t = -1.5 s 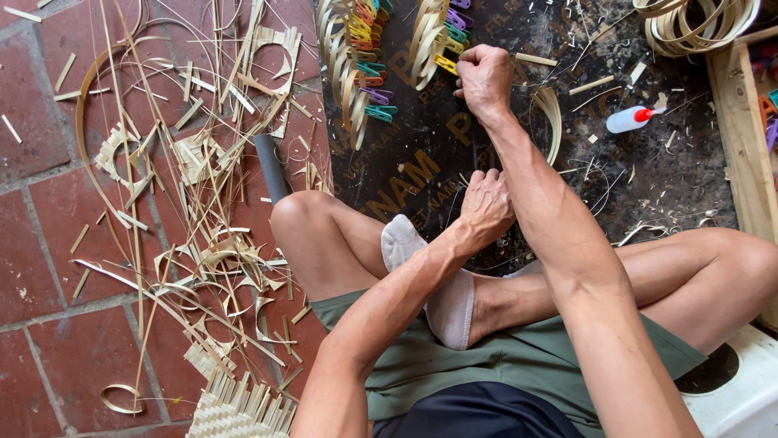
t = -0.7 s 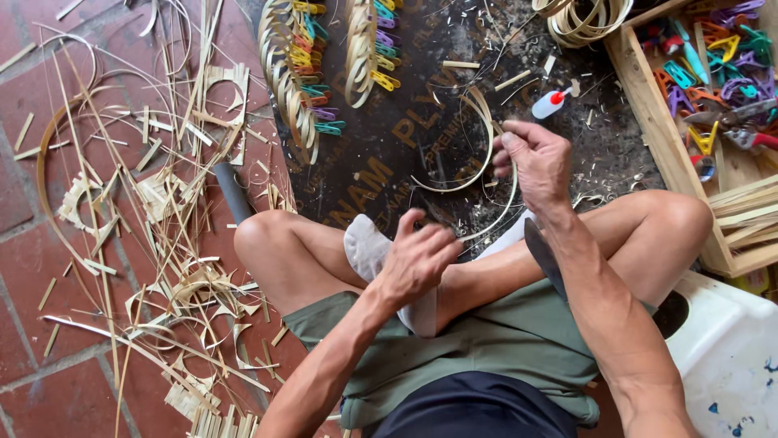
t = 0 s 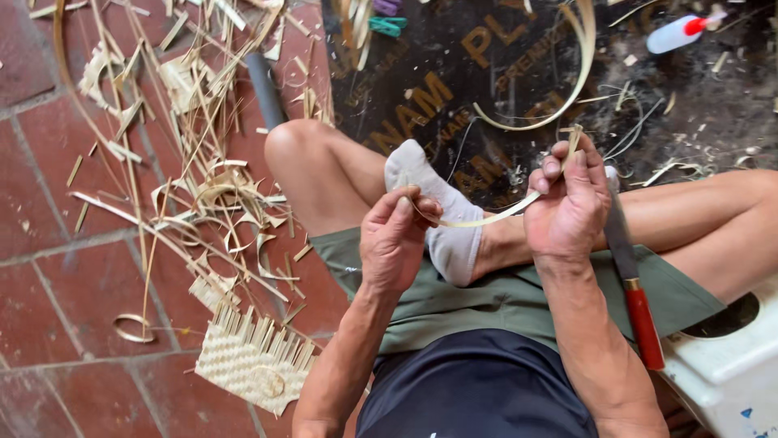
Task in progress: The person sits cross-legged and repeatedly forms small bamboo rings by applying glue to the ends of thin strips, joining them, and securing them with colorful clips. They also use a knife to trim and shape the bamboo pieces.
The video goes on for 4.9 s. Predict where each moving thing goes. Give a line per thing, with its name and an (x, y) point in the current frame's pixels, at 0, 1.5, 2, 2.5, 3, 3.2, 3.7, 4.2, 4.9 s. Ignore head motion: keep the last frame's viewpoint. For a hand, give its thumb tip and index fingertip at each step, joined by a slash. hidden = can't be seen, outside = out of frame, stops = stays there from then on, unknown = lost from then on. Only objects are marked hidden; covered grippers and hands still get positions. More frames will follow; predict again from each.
thin bamboo strip: (498, 217) (456, 232) (471, 175) (460, 201) (474, 209) (476, 212) (460, 224) (456, 229) (472, 220)
left hand: (402, 204)/(415, 191) (426, 252)/(434, 241) (420, 215)/(412, 185) (381, 183)/(376, 157) (378, 196)/(403, 184) (395, 211)/(408, 203) (441, 240)/(448, 231) (444, 249)/(449, 243) (448, 238)/(447, 223)
right hand: (583, 154)/(581, 134) (474, 251)/(474, 234) (484, 207)/(508, 176) (502, 212)/(499, 199) (561, 175)/(552, 164) (549, 175)/(539, 168) (483, 235)/(477, 220) (474, 242)/(468, 227) (498, 229)/(508, 213)

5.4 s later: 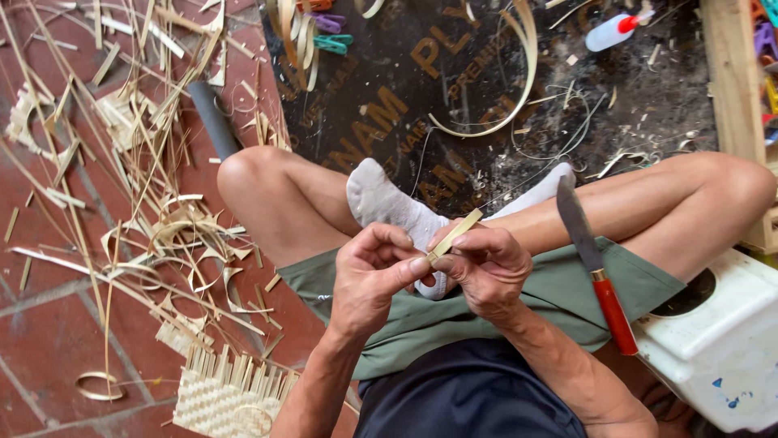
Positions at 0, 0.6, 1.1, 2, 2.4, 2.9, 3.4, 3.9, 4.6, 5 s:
glue bottle with red cap: (610, 33) (610, 33) (610, 33) (610, 33) (610, 33) (607, 28) (587, 106) (543, 178) (533, 184) (534, 166)
thin bamboo strip: (453, 235) (432, 204) (427, 211) (416, 199) (409, 193) (401, 193) (428, 153) (448, 145) (457, 150) (452, 144)
left hand: (418, 262)/(407, 247) (436, 247)/(420, 239) (445, 267)/(442, 258) (425, 239)/(421, 218) (418, 230)/(416, 209) (416, 228)/(414, 203) (444, 195)/(440, 162) (465, 193)/(458, 157) (474, 199)/(473, 160) (464, 193)/(461, 155)
right hand: (441, 266)/(463, 242) (447, 242)/(466, 224) (453, 251)/(469, 231) (446, 226)/(448, 196) (542, 144)/(542, 135) (586, 46)/(619, 7) (562, 124)/(603, 84) (540, 196)/(545, 147) (567, 192)/(553, 143) (555, 186)/(552, 128)

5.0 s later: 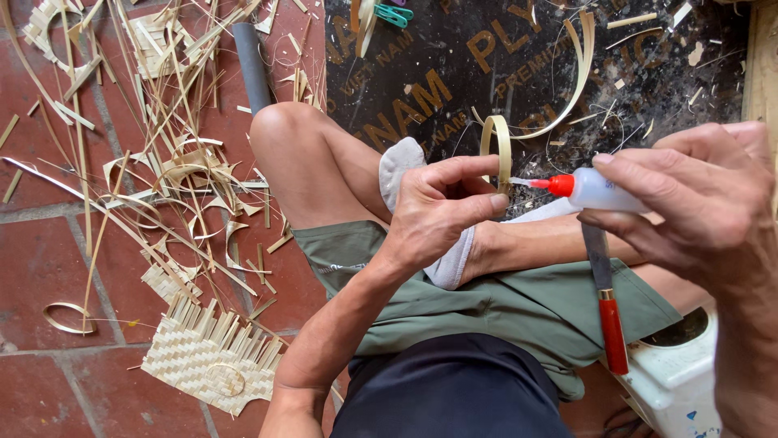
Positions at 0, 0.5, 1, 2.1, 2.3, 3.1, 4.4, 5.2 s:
glue bottle with red cap: (601, 190) (662, 87) (659, 62) stops
thin bamboo strip: (496, 152) (491, 167) (512, 189) (561, 187) (553, 187) (535, 290) (499, 230) (506, 208)
teal plastic clip: hidden hidden hidden (589, 228) (580, 229) (565, 239) (485, 176) (483, 150)
left hand: (498, 202)/(502, 165) (463, 208)/(464, 178) (464, 209)/(468, 177) (523, 225)/(533, 195) (520, 226)/(530, 198) (519, 254)/(543, 225) (464, 193)/(467, 177) (480, 178)/(474, 166)
right hand: (590, 213)/(605, 157) (622, 101)/(647, 82) (685, 87)/(684, 82) (584, 232)/(572, 203) (579, 239)/(567, 204) (536, 207)/(516, 221) (491, 189)/(499, 191) (482, 184)/(490, 166)

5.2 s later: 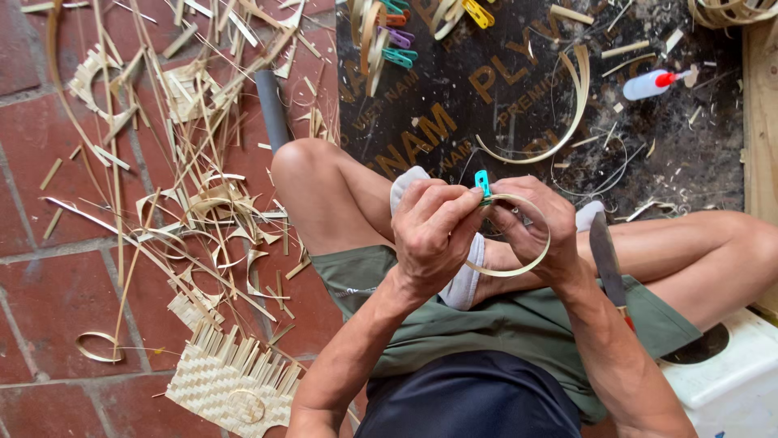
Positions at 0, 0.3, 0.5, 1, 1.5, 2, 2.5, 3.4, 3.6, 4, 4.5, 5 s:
thin bamboo strip: (507, 236) (520, 263) (514, 244) (455, 53) (454, 37) stops
teal plastic clip: (483, 185) (503, 205) (507, 192) (480, 49) (485, 33) stops
thin bamboo strip: hidden hidden hidden (582, 106) (582, 106) (535, 149) (565, 143) (516, 198) (513, 202) (459, 209) (525, 164) (532, 182)
thin bamboo strip: hidden hidden hidden (587, 99) (587, 99) (580, 102) (602, 122) (525, 207) (524, 213) (470, 215) (586, 149) (542, 181)
left hand: (485, 203)/(478, 193) (503, 229)/(496, 212) (486, 221)/(471, 185) (412, 182)/(409, 169) (414, 195)/(411, 182) (409, 181)/(407, 169) (412, 173)/(409, 160) (511, 202)/(524, 192) (501, 209)/(516, 189) (446, 195)/(461, 182) (450, 197)/(464, 185) (486, 207)/(497, 194)
right hand: (488, 208)/(494, 191) (510, 224)/(516, 208) (520, 206)/(525, 195) (487, 56)/(484, 62) (498, 109)/(504, 104) (524, 158)/(529, 153) (518, 134)/(518, 124) (533, 223)/(541, 206) (519, 226)/(534, 212) (474, 229)/(482, 208) (496, 160)/(503, 145) (534, 207)/(540, 209)

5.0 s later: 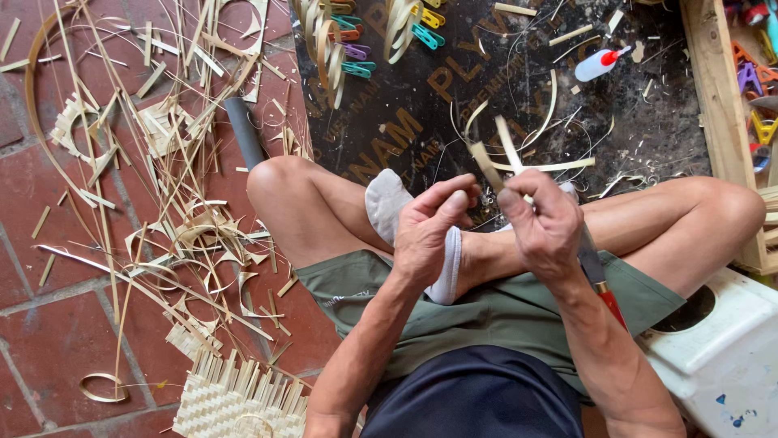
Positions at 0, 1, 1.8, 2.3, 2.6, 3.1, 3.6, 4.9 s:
thin bamboo strip: (498, 170) (476, 248) (441, 259) (438, 262) (448, 258) (452, 253) (454, 231) (445, 242)
left hand: (458, 200)/(468, 187) (385, 226)/(398, 218) (427, 276)/(435, 267) (421, 279)/(429, 271) (425, 279)/(432, 271) (455, 285)/(449, 274) (454, 275)/(447, 257) (446, 288)/(444, 266)
right hand: (503, 193)/(509, 196) (556, 210)/(544, 206) (462, 266)/(458, 258) (458, 270)/(452, 260) (460, 259)/(460, 241) (472, 282)/(492, 267) (465, 261)/(479, 249) (457, 278)/(470, 260)

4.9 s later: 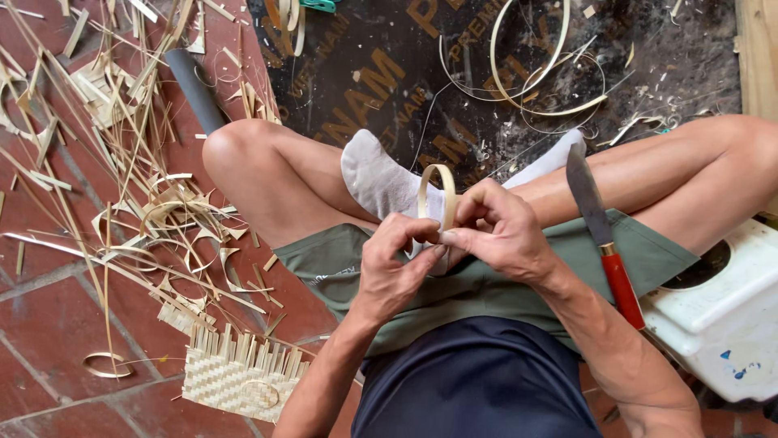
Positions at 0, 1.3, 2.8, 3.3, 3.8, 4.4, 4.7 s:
glue bottle with red cap: hidden outside (521, 174) (515, 165) (525, 160) outside (552, 14)
thin bamboo strip: (436, 198) (415, 175) (424, 158) (419, 158) (422, 156) (410, 168) (422, 161)
left hand: (439, 248)/(435, 226) (434, 216)/(427, 194) (447, 200)/(443, 171) (439, 197)/(434, 171) (440, 197)/(435, 171) (418, 204)/(411, 185) (426, 198)/(420, 176)
right hand: (451, 236)/(465, 215) outside (531, 196)/(510, 152) (513, 182)/(497, 145) (524, 186)/(514, 133) (563, 8)/outside outside

